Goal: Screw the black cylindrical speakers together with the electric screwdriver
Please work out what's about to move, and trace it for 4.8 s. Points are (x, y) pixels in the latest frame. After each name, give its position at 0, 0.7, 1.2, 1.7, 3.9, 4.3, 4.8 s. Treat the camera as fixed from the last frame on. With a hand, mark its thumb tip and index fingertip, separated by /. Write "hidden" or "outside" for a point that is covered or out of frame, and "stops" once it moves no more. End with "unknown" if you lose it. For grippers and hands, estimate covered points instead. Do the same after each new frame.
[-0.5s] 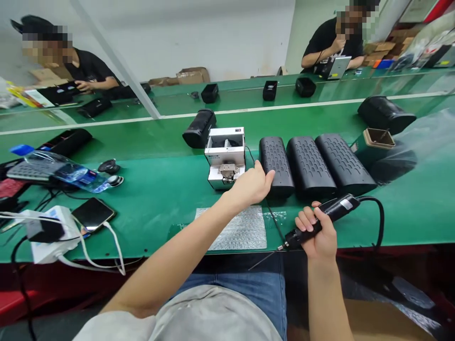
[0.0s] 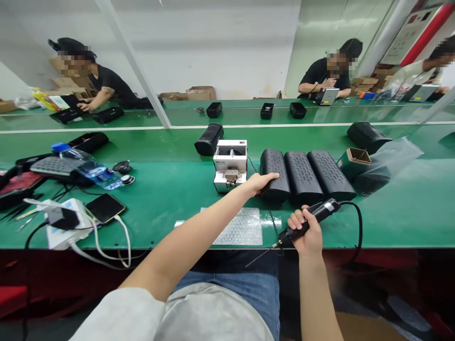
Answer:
black cylindrical speaker: (274, 174) (242, 200) (235, 222) (230, 220) (216, 217) (228, 220) (229, 218)
black electric screwdriver: (307, 224) (310, 227) (280, 182) (230, 108) (177, 146) (208, 112) (225, 109)
left hand: (276, 173)/(272, 178) (217, 225)/(227, 187) (210, 247)/(221, 214) (212, 246)/(207, 197) (210, 245)/(215, 200) (208, 242)/(210, 202) (208, 242)/(210, 203)
right hand: (304, 207)/(302, 209) (305, 219)/(306, 216) unknown

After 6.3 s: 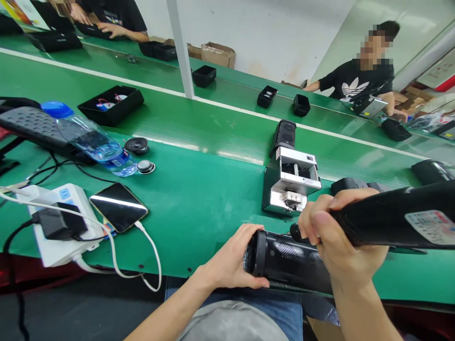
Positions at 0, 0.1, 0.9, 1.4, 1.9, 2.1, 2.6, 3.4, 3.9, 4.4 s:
black electric screwdriver: (380, 218) (384, 221) (452, 157) outside outside (443, 233) (419, 248) (454, 179) outside outside
left hand: (272, 292)/(266, 229) (271, 292)/(266, 230) (264, 283)/(263, 227) (264, 281)/(263, 229) (262, 279)/(264, 229) (262, 282)/(264, 231) (271, 288)/(266, 231) (269, 287)/(263, 229) stops
right hand: (309, 209)/(333, 211) (308, 212)/(331, 210) (367, 153)/(391, 151) unknown

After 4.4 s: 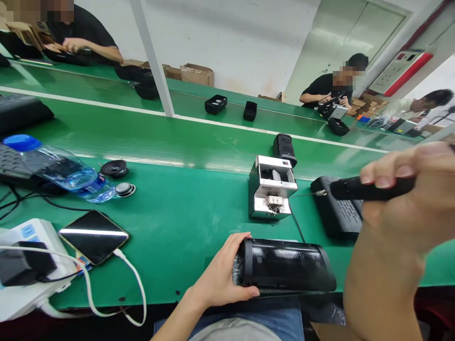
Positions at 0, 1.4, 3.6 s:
black electric screwdriver: (402, 184) (358, 158) (428, 224)
right hand: (394, 157)/(443, 139) (319, 157)/(337, 153) (371, 210)/(381, 216)

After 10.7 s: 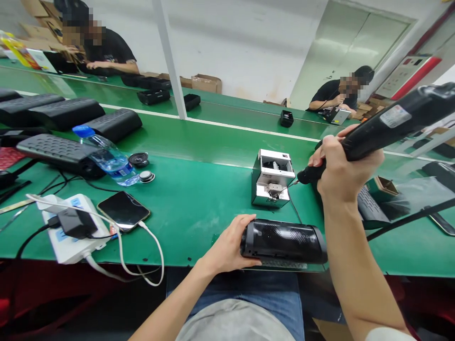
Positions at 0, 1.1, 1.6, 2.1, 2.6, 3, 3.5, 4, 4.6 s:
black electric screwdriver: (366, 138) (376, 139) (338, 137) (335, 141) (370, 183) (420, 244) (396, 249) (398, 197) (335, 131)
right hand: (321, 138)/(335, 139) (370, 122)/(386, 125) (303, 137)/(316, 138) (305, 143)/(317, 139) unknown

